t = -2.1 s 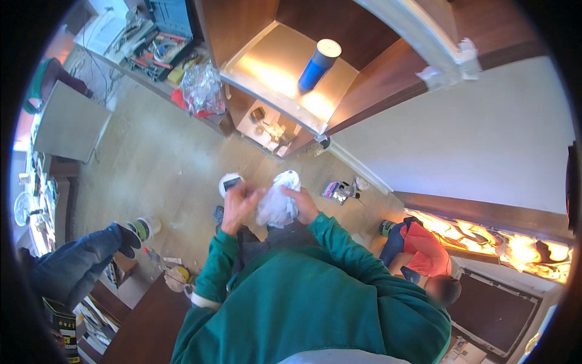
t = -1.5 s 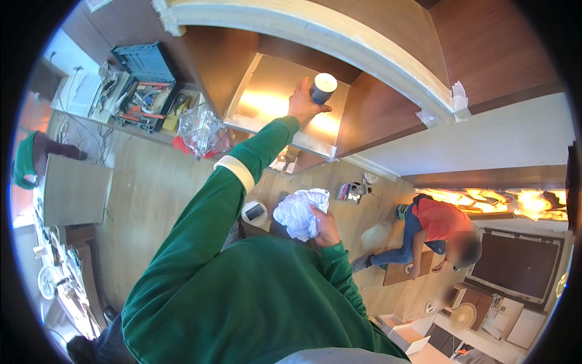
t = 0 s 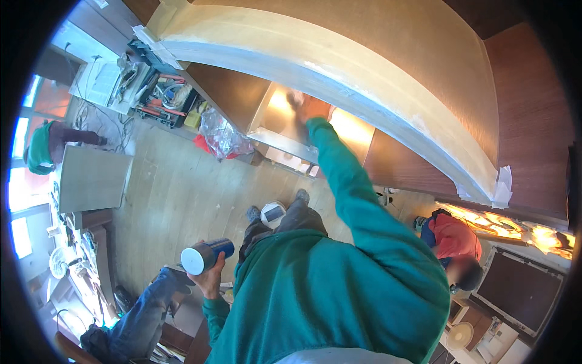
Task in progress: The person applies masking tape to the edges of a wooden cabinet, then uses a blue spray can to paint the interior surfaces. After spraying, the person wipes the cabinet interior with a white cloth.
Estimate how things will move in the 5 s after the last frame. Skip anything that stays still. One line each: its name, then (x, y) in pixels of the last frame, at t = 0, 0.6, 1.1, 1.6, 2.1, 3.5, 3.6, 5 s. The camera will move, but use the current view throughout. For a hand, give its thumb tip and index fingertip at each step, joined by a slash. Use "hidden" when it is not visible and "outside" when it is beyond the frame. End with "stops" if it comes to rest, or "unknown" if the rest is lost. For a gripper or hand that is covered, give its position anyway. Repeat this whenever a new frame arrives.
blue spray can with white cap: (206, 256) (206, 262) (206, 258) (207, 258) (206, 262) (214, 258) (214, 257) (275, 247)
white cloth: (303, 102) (299, 125) (306, 130) (321, 134) (319, 120) (331, 132) (332, 138) (308, 187)
left hand: (222, 254)/(199, 243) (219, 260)/(199, 254) (221, 258)/(199, 249) (222, 256)/(203, 247) (221, 259)/(200, 251) (230, 257)/(212, 250) (231, 255)/(213, 247) (286, 242)/(270, 238)
right hand: (298, 110)/(305, 94) (295, 138)/(292, 121) (304, 146)/(298, 129) (313, 146)/(309, 132) (309, 124)/(330, 113) (325, 127)/(333, 117) (325, 137)/(331, 127) (303, 170)/(298, 178)

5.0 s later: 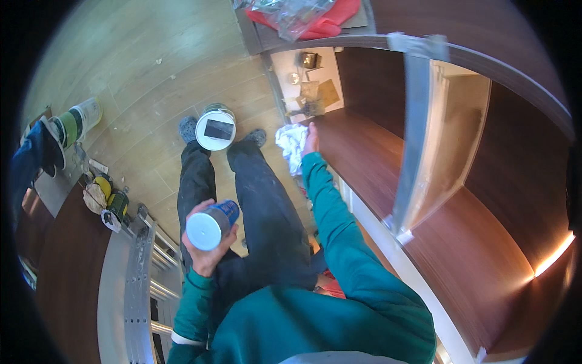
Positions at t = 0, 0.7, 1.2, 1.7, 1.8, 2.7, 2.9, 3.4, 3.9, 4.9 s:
blue spray can with white cap: (212, 225) (217, 191) (219, 189) (219, 188) (218, 187) (193, 195) (161, 212) (73, 226) (84, 265) (105, 281)
white cloth: (292, 146) (303, 83) (299, 81) (299, 84) (298, 82) (301, 113) (273, 146) (436, 213) (410, 170) (417, 161)
left hand: (234, 228)/(211, 203) (234, 197)/(217, 175) (236, 195)/(216, 173) (236, 194)/(216, 173) (235, 194)/(216, 173) (213, 200)/(191, 178) (185, 216)/(160, 192) (96, 235)/(68, 204) (110, 268)/(75, 242) (140, 285)/(95, 257)
right hand: (307, 123)/(291, 124) (303, 77)/(310, 73) (293, 84)/(305, 75) (295, 87)/(299, 81) (296, 85)/(299, 79) (306, 103)/(299, 98) (281, 125)/(273, 122) (465, 204)/(459, 187) (411, 149)/(417, 141) (410, 136)/(418, 126)

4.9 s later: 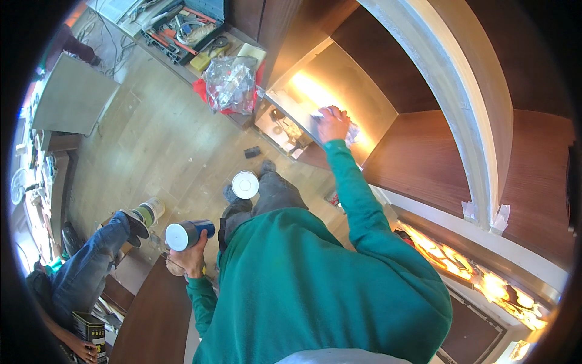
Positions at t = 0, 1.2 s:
white cloth: (335, 127) (364, 110)
right hand: (318, 119)/(318, 111) (352, 95)/(364, 92)

